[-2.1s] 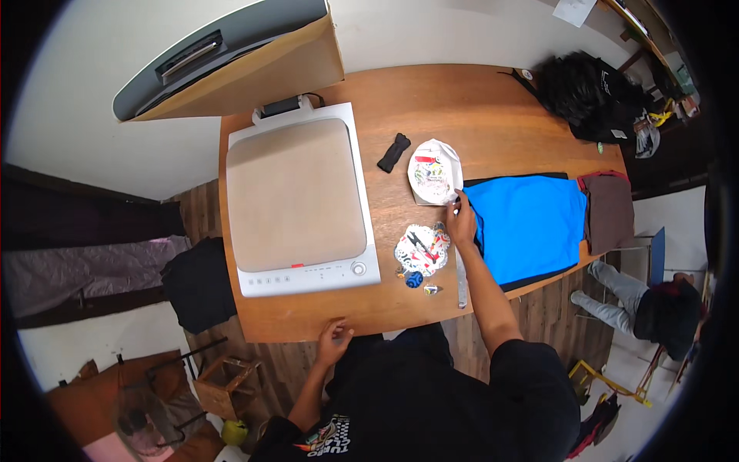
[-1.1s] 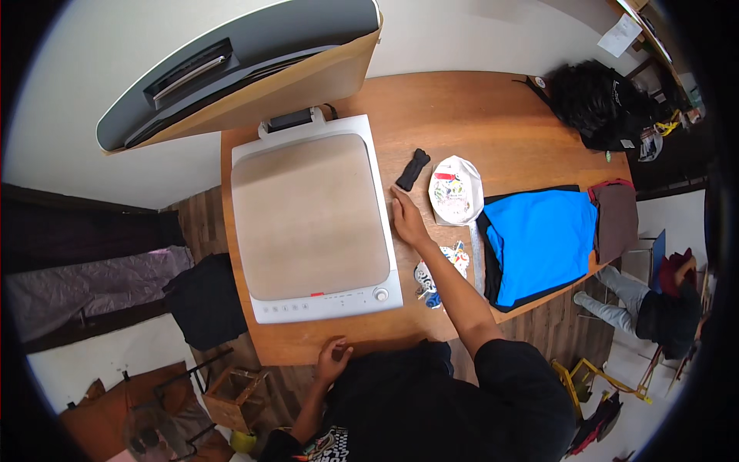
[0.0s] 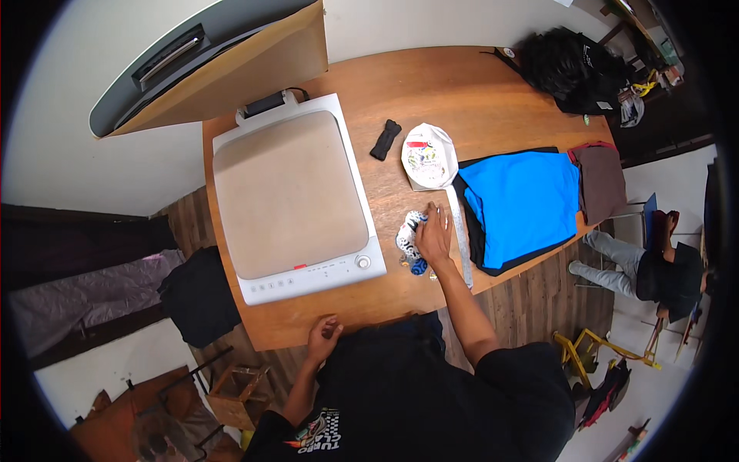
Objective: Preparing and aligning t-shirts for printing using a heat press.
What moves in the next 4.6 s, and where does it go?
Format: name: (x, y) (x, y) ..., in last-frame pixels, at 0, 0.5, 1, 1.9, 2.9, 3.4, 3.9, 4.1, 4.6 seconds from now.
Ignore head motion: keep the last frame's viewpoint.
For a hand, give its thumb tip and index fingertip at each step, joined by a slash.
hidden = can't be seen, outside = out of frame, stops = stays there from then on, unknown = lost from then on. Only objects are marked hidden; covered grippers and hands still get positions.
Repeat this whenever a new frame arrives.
left hand: (339, 326)/(334, 316) (339, 328)/(335, 317) (339, 328)/(335, 318) (338, 328)/(334, 318) (375, 311)/(380, 294) (389, 346)/(395, 334) (341, 359)/(339, 350) (311, 360)/(309, 355) (265, 352)/(266, 348)
right hand: (419, 221)/(426, 206) (415, 221)/(420, 212) (410, 226)/(412, 206) (390, 246)/(387, 232) (400, 335)/(392, 326) (409, 324)/(405, 306) (432, 341)/(433, 333) (395, 339)/(401, 340) (292, 331)/(300, 328)

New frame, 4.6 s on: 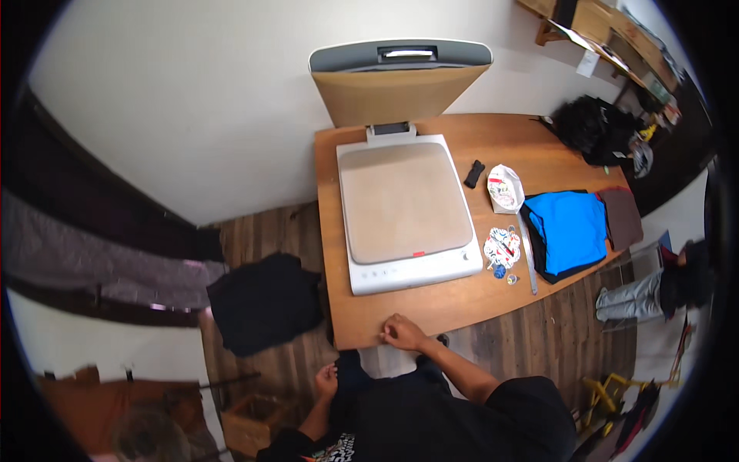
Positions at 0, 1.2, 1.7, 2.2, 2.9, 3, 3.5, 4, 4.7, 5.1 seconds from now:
black t-shirt: (266, 303) (266, 303) (266, 303) (266, 303) (266, 303) (260, 299) (248, 290) (257, 296) (233, 342) (361, 394)
left hand: (328, 364)/(329, 361) (270, 285)/(267, 277) (284, 281)/(282, 268) (285, 313)/(283, 307) (284, 286)/(285, 282) (285, 291)/(284, 285) (286, 309)/(282, 306) (283, 282)/(281, 270) (252, 370)/(245, 369) (352, 434)/(335, 433)
right hand: (378, 333)/(387, 331) (352, 336)/(365, 322) (348, 333)/(361, 319) (348, 334)/(360, 320) (350, 335)/(361, 321) (351, 336)/(362, 323) (351, 336)/(362, 322) (349, 335)/(361, 321) (344, 332)/(351, 319) (374, 394)/(351, 373)

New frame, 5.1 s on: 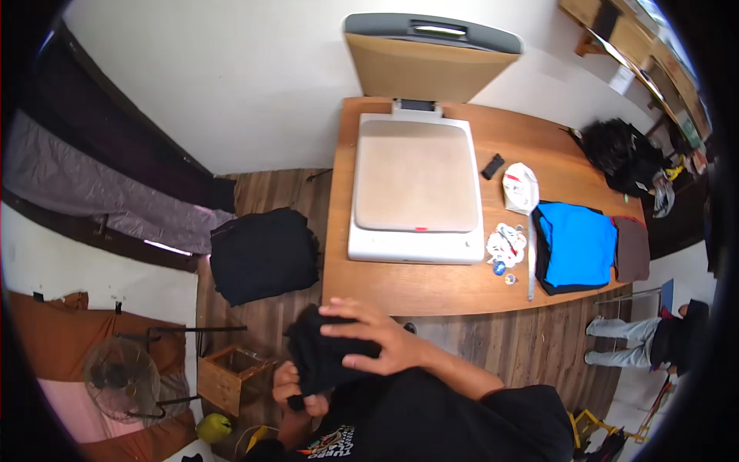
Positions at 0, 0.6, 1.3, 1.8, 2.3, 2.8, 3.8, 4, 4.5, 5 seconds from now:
black t-shirt: (329, 350) (464, 342) (460, 348) (456, 351) (441, 347) (442, 356) (448, 347) (464, 352) (472, 348) (459, 344)
left hand: (311, 391)/(295, 386) (430, 352)/(427, 342) (377, 310)/(375, 292) (379, 231)/(375, 188) (394, 248)/(393, 208) (417, 352)/(427, 339) (425, 337)/(404, 331) (416, 338)/(391, 328) (373, 315)/(367, 321) (357, 316)/(347, 319)
right hand: (342, 352)/(323, 323) (461, 355)/(462, 348) (460, 346)/(462, 347) (438, 360)/(446, 362) (434, 357)/(434, 352) (444, 360)/(435, 353) (514, 338)/(512, 328) (534, 324)/(529, 322) (546, 317)/(547, 319) (531, 315)/(539, 311)

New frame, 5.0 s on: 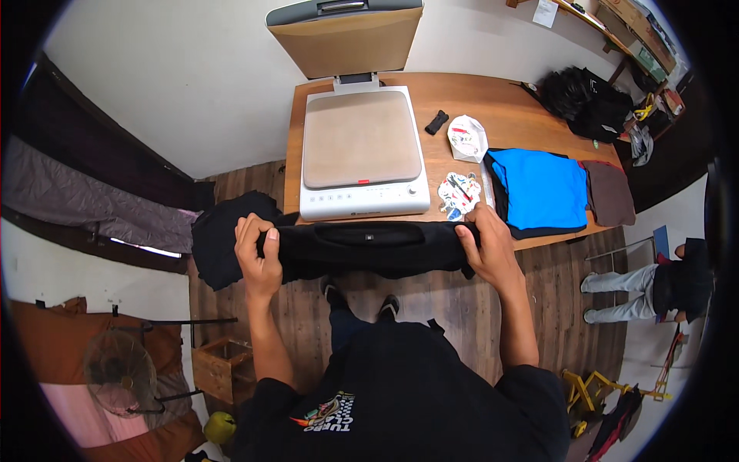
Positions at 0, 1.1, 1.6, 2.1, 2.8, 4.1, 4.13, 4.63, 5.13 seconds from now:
black t-shirt: (369, 251) (375, 223) (368, 220) (357, 223) (364, 300) (356, 160) (356, 161) (356, 153) (357, 148)
left hand: (271, 226)/(266, 233) (253, 190)/(234, 195) (223, 172)/(220, 169) (182, 179)/(179, 176) (202, 302)/(193, 301) (304, 107)/(302, 109) (305, 108)/(302, 111) (308, 104)/(307, 103) (321, 110)/(319, 100)
right hand: (454, 225)/(466, 221) (508, 155)/(512, 152) (516, 151)/(521, 150) (532, 137)/(536, 133) (508, 254)/(520, 253) (401, 101)/(402, 101) (400, 102)/(401, 101) (397, 95)/(397, 94) (384, 100)/(383, 93)

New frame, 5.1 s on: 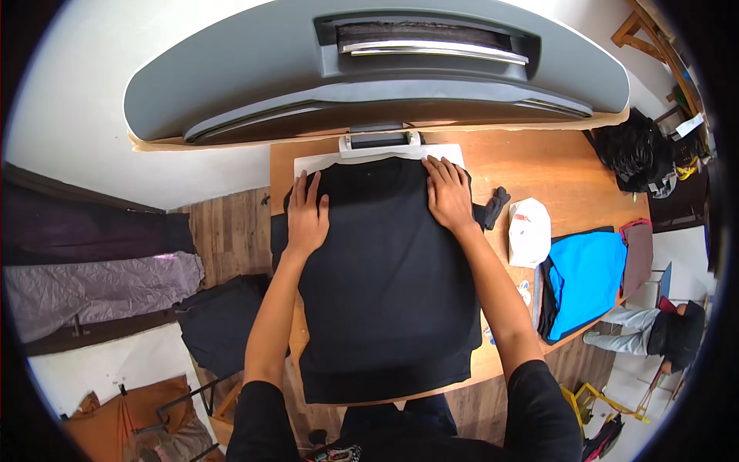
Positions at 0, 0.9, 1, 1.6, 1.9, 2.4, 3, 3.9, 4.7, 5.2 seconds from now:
black t-shirt: (385, 271) (387, 287) (388, 287) (386, 296) (387, 296) (391, 298) (389, 289) (398, 283) (395, 281) (389, 278)
left hand: (320, 192)/(314, 171) (320, 345)/(298, 325) (321, 354)/(298, 335) (308, 385)/(303, 379) (305, 389)/(298, 384) (309, 373)/(298, 367) (348, 276)/(341, 250) stops
right hand: (425, 179)/(423, 162) (467, 306)/(487, 289) (464, 318)/(485, 302) (463, 366)/(465, 368) (466, 373)/(469, 373) (481, 350)/(484, 342) (457, 293)/(473, 272) (489, 238)/(497, 229) (457, 221)/(453, 199) (444, 165)/(447, 145)

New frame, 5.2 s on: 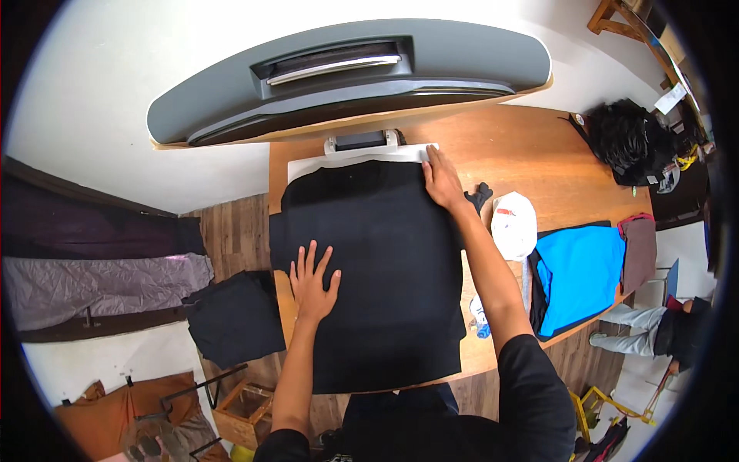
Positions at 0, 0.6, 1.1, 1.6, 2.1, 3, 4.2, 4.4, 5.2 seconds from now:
right hand: (421, 163)/(425, 144) (434, 183)/(437, 167) (446, 183)/(450, 168) (445, 169)/(450, 168) (438, 175)/(434, 163) (452, 210)/(450, 202) (442, 188)/(452, 176) (407, 228)/(412, 205) (389, 289)/(393, 265)

